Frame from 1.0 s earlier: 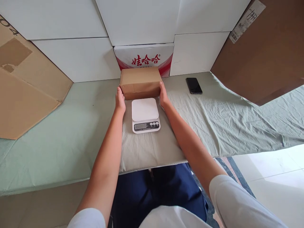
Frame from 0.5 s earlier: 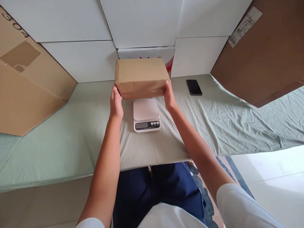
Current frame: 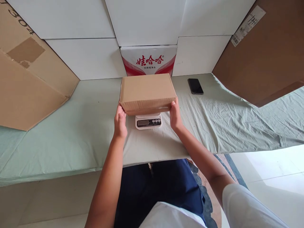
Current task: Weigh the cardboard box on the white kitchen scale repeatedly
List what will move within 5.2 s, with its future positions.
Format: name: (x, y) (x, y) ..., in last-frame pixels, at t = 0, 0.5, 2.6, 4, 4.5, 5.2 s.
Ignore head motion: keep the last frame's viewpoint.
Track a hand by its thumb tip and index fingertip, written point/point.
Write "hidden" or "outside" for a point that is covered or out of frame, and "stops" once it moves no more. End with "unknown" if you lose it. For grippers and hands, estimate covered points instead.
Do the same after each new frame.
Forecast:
small brown cardboard box: (148, 94) (147, 95) (145, 81) (143, 77) (144, 91) (146, 95)
left hand: (119, 114)/(126, 98) (119, 114)/(126, 98) (127, 85)/(126, 78) (121, 89)/(117, 76) (120, 111)/(116, 95) (122, 111)/(120, 96)
right hand: (172, 100)/(168, 91) (171, 102)/(168, 93) (163, 79)/(164, 74) (167, 78)/(167, 68) (168, 96)/(169, 82) (170, 99)/(171, 87)

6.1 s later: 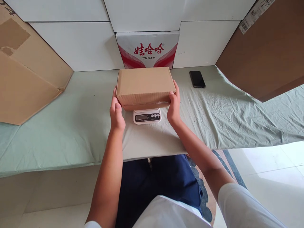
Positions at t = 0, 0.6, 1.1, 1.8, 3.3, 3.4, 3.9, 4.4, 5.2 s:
small brown cardboard box: (145, 88) (147, 88) (146, 88) (146, 87) (146, 89) (146, 89) (146, 88) (146, 88) (149, 77)
left hand: (116, 105)/(117, 88) (106, 103)/(105, 85) (116, 101)/(118, 86) (116, 103)/(125, 95) (104, 102)/(109, 87) (105, 102)/(110, 87) (109, 103)/(114, 87) (111, 104)/(115, 87) (116, 90)/(123, 74)
right hand: (171, 91)/(172, 79) (195, 75)/(192, 65) (183, 74)/(172, 70) (173, 85)/(168, 76) (184, 84)/(179, 73) (183, 84)/(178, 74) (178, 85)/(174, 75) (176, 86)/(171, 77) (177, 79)/(172, 69)

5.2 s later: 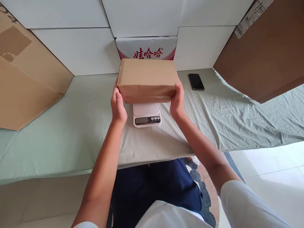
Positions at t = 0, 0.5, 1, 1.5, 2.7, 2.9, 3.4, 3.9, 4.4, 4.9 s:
small brown cardboard box: (148, 80) (144, 72) (143, 77) (143, 78) (139, 67) (142, 81) (146, 91) stops
left hand: (116, 94)/(123, 78) (118, 71)/(127, 67) (119, 79)/(128, 77) (115, 78)/(120, 73) (107, 76)/(106, 61) (111, 97)/(108, 77) (118, 107)/(116, 89) (117, 106)/(117, 89) (105, 106)/(106, 89) (114, 105)/(118, 90)
right hand: (176, 83)/(171, 73) (166, 70)/(163, 67) (164, 73)/(161, 70) (167, 72)/(164, 69) (170, 61)/(162, 55) (172, 81)/(168, 70) (171, 96)/(172, 82) (172, 94)/(172, 82) (183, 90)/(184, 77) (174, 94)/(172, 82)

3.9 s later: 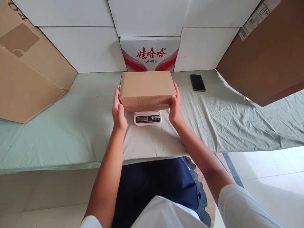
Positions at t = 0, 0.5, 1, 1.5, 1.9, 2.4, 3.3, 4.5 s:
left hand: (119, 104)/(119, 88) (108, 103)/(109, 88) (116, 102)/(120, 89) (116, 102)/(120, 88) (112, 102)/(115, 87) (110, 101)/(113, 88) (110, 102)/(114, 87) (119, 104)/(121, 88)
right hand: (173, 95)/(173, 82) (183, 90)/(185, 78) (174, 95)/(173, 83) (176, 94)/(176, 81) (184, 90)/(183, 81) (180, 90)/(179, 83) (181, 89)/(177, 83) (175, 94)/(174, 82)

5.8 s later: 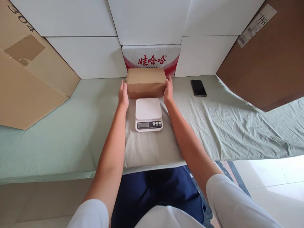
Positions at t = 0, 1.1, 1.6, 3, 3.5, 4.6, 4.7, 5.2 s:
small brown cardboard box: (146, 83) (146, 83) (144, 76) (148, 98) stops
left hand: (122, 81)/(125, 79) (124, 83)/(130, 81) (115, 82)/(123, 73) (120, 111)/(123, 97) (119, 111)/(123, 97) (114, 113)/(117, 98) (115, 113)/(117, 98) (117, 113)/(119, 98)
right hand: (168, 79)/(170, 72) (166, 79)/(162, 75) (168, 71)/(163, 63) (172, 105)/(175, 88) (170, 105)/(175, 88) (178, 103)/(179, 88) (177, 103)/(179, 89) (177, 103)/(177, 89)

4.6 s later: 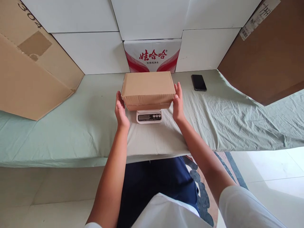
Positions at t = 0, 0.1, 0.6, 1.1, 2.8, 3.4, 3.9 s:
small brown cardboard box: (148, 91) (148, 91) (149, 91) (148, 84) (147, 78) stops
left hand: (117, 105)/(119, 91) (118, 105)/(120, 91) (120, 105)/(121, 92) (118, 96)/(126, 86) (122, 79)/(128, 76) (115, 78)/(122, 76) (124, 79)/(133, 80)
right hand: (177, 96)/(179, 82) (176, 96)/(178, 83) (176, 95)/(176, 83) (173, 89)/(175, 76) (165, 75)/(166, 70) (177, 72)/(177, 69) (166, 74)/(162, 70)

